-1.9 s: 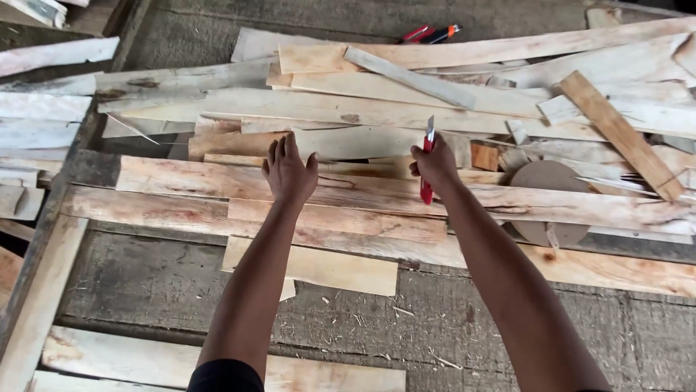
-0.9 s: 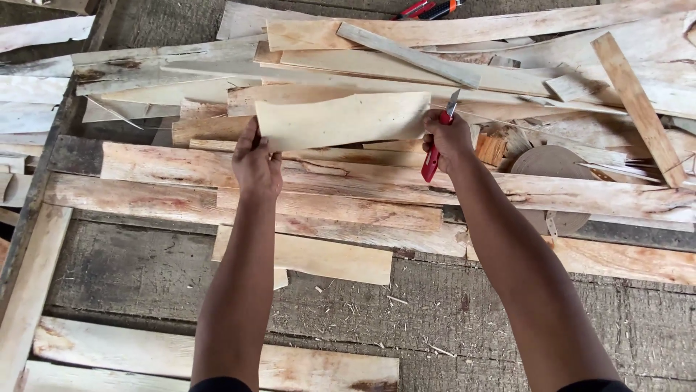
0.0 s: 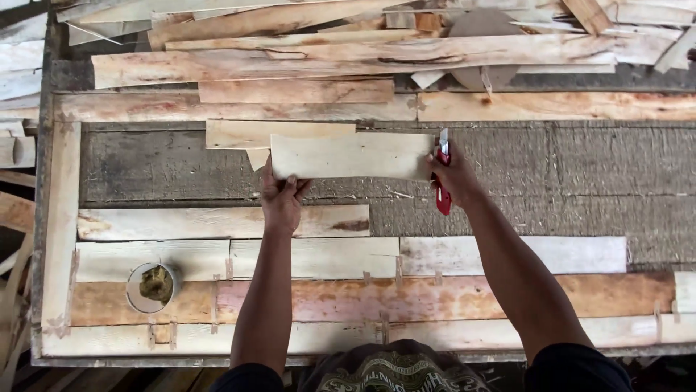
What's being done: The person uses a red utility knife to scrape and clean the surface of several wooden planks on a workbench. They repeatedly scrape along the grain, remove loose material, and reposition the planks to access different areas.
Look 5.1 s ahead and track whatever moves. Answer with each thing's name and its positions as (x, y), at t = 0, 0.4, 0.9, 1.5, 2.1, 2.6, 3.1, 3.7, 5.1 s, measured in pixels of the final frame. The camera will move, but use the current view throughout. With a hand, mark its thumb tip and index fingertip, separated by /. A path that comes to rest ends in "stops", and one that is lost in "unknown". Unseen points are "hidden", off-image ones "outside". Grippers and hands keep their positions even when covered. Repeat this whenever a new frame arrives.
red utility knife: (443, 174) (457, 199) (451, 128) (437, 64) (438, 55) (429, 77) (423, 66) (435, 92) (446, 92)
short cream veneer piece with a wavy edge: (352, 156) (370, 177) (372, 105) outside stops
long pinkish veneer strip with dark streaks: (353, 59) (353, 59) (353, 59) (353, 59) (354, 15) outside stops
long yellow veneer strip: (318, 62) (318, 62) (318, 62) (318, 62) (318, 62) (352, 61) (352, 22) (371, 16) (371, 16)
long wide grey-white veneer sheet: hidden hidden hidden hidden outside outside outside outside (372, 47)
left hand: (291, 175)/(272, 156) (309, 195)/(293, 178) (317, 118)/(305, 109) (299, 48)/(264, 39) (293, 38)/(272, 22) (288, 54)/(281, 53) (305, 10)/(302, 0) (382, 59)/(375, 61) (382, 14)/(389, 15)
right hand: (425, 156)/(432, 145) (439, 182)/(448, 170) (436, 112)/(446, 101) (424, 51)/(431, 33) (426, 33)/(444, 10) (420, 52)/(427, 44) (414, 44)/(424, 28) (435, 67)/(438, 70) (452, 69)/(451, 75)

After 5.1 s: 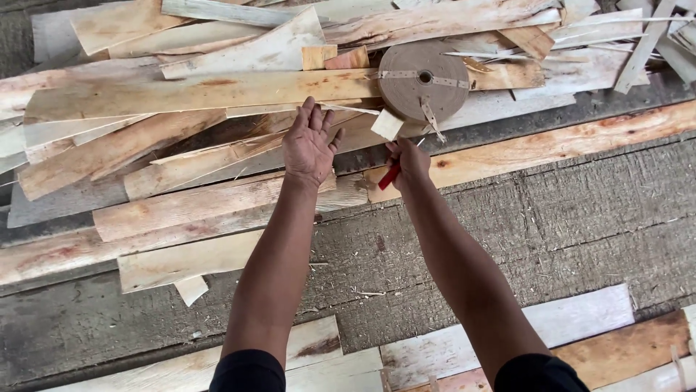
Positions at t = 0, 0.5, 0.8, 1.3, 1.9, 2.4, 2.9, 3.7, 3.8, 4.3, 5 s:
red utility knife: (397, 167) (399, 201) (444, 227) (543, 213) (539, 317) (487, 350) (483, 360) (378, 358) (344, 355) (288, 298) (282, 242)
long wide grey-white veneer sheet: (294, 152) (329, 168) (387, 197) (428, 194) (451, 255) (430, 285) (408, 285) stops
short pale yellow veneer strip: (204, 258) (204, 258) (204, 258) (204, 258) (204, 258) (204, 258) (204, 258) (204, 258) (204, 258) (225, 250) (217, 218)
left hand: (299, 107)/(310, 98) (297, 122)/(304, 113) (272, 217)/(296, 217) (255, 196)/(265, 204) (353, 309)/(357, 299) (338, 340)/(343, 334) (318, 362)/(311, 348) (207, 373)/(208, 355) (176, 364)/(180, 346) (145, 290)/(136, 289) (99, 266)/(92, 263)
right hand: (398, 140)/(399, 148) (413, 176)/(411, 180) (463, 203)/(461, 207) (582, 174)/(586, 182) (551, 283)/(562, 291) (498, 321)/(496, 331) (485, 332)/(477, 331) (364, 329)/(362, 328) (327, 325)/(327, 324) (281, 265)/(297, 263) (273, 218)/(285, 215)

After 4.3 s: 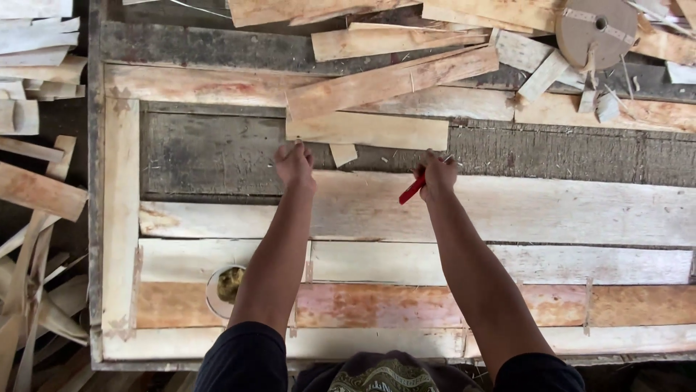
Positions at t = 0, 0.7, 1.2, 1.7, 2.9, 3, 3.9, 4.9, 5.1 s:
red utility knife: (421, 183) (442, 127) (449, 116) (369, 182) (481, 250) (479, 256) (488, 236) (466, 224) (470, 220)
long wide grey-white veneer sheet: (506, 209) (506, 209) (506, 209) (506, 209) (493, 201) (495, 202) (487, 185) (492, 159) (486, 160)
short pale yellow veneer strip: (368, 131) (364, 99) (361, 51) stops
left hand: (301, 143)/(283, 144) (283, 105)/(277, 101) (288, 86)/(275, 74) (338, 146)/(328, 142) (281, 196)/(272, 187) (281, 200)/(272, 191) (256, 184)/(252, 168) (274, 174)/(252, 165) (283, 179)/(264, 169)
right hand: (428, 150)/(436, 155) (443, 103)/(453, 103) (440, 99)/(449, 81) (351, 161)/(354, 154) (487, 223)/(493, 230) (485, 230)/(491, 238) (503, 214)/(508, 219) (476, 192)/(485, 200) (483, 191)/(485, 201)

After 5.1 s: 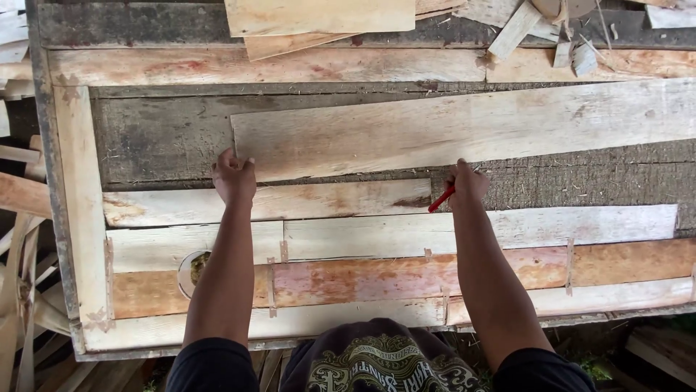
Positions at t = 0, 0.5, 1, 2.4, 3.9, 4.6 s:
red utility knife: (450, 191) (451, 187) (414, 186) (344, 185) (353, 186) (460, 264)
long wide grey-white veneer sheet: (468, 127) (466, 127) (414, 125) (354, 123) (358, 118) (366, 117)
left hand: (254, 161)/(233, 152) (245, 147)/(234, 145) (251, 150)/(220, 134) (220, 151)/(177, 137) (226, 148)/(186, 134) (399, 199)/(386, 169)
right hand: (462, 160)/(465, 170) (466, 158)/(460, 166) (414, 157)/(407, 164) (334, 157)/(335, 161) (339, 151)/(338, 163) (466, 246)/(464, 239)

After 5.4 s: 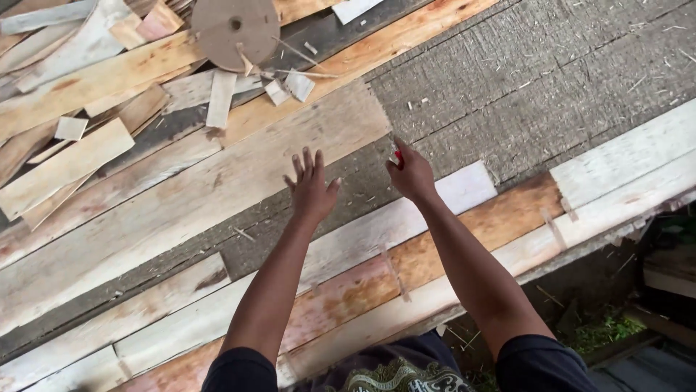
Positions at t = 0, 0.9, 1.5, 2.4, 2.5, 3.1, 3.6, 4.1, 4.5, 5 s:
red utility knife: (398, 157) (397, 143) (402, 137) (404, 134) (404, 130) (378, 96) (376, 94) (393, 124) (407, 152) (381, 91)
long wide grey-white veneer sheet: (152, 218) (192, 212) (207, 206) (194, 209) stops
left hand: (337, 178)/(318, 151) (365, 119)/(346, 91) (368, 118)/(347, 90) (372, 122)/(351, 93) (371, 120)/(350, 92) (368, 132)/(353, 93) (369, 126)/(352, 93) stops
right hand: (387, 163)/(396, 140) (392, 145)/(390, 113) (387, 146)/(392, 117) (395, 141)/(396, 123) (395, 139)/(397, 118) (369, 106)/(380, 110) (372, 99)/(382, 106) (390, 130)/(397, 140) (403, 159)/(412, 165) (375, 100)/(381, 103)

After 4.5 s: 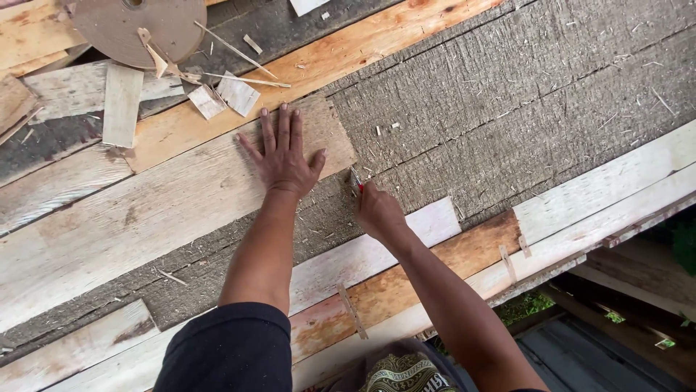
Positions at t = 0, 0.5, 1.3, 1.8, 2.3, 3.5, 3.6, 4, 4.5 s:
red utility knife: (360, 187) (333, 117) (328, 112) (349, 155) (366, 188) (328, 109) (327, 108) (330, 114) (346, 145)
long wide grey-white veneer sheet: (98, 234) (85, 236) (82, 237) (92, 237) stops
left hand: (320, 153)/(295, 112) (323, 155)/(300, 111) (322, 152)/(296, 113) (320, 153)/(296, 111) (321, 153)/(299, 112) (323, 152)/(309, 116) stops
right hand: (355, 197)/(365, 201) (324, 130)/(332, 132) (325, 130)/(333, 128) (346, 173)/(351, 172) (364, 203)/(372, 204) (324, 125)/(332, 123) (320, 128)/(330, 124) (325, 141)/(333, 135) (343, 164)/(350, 161)

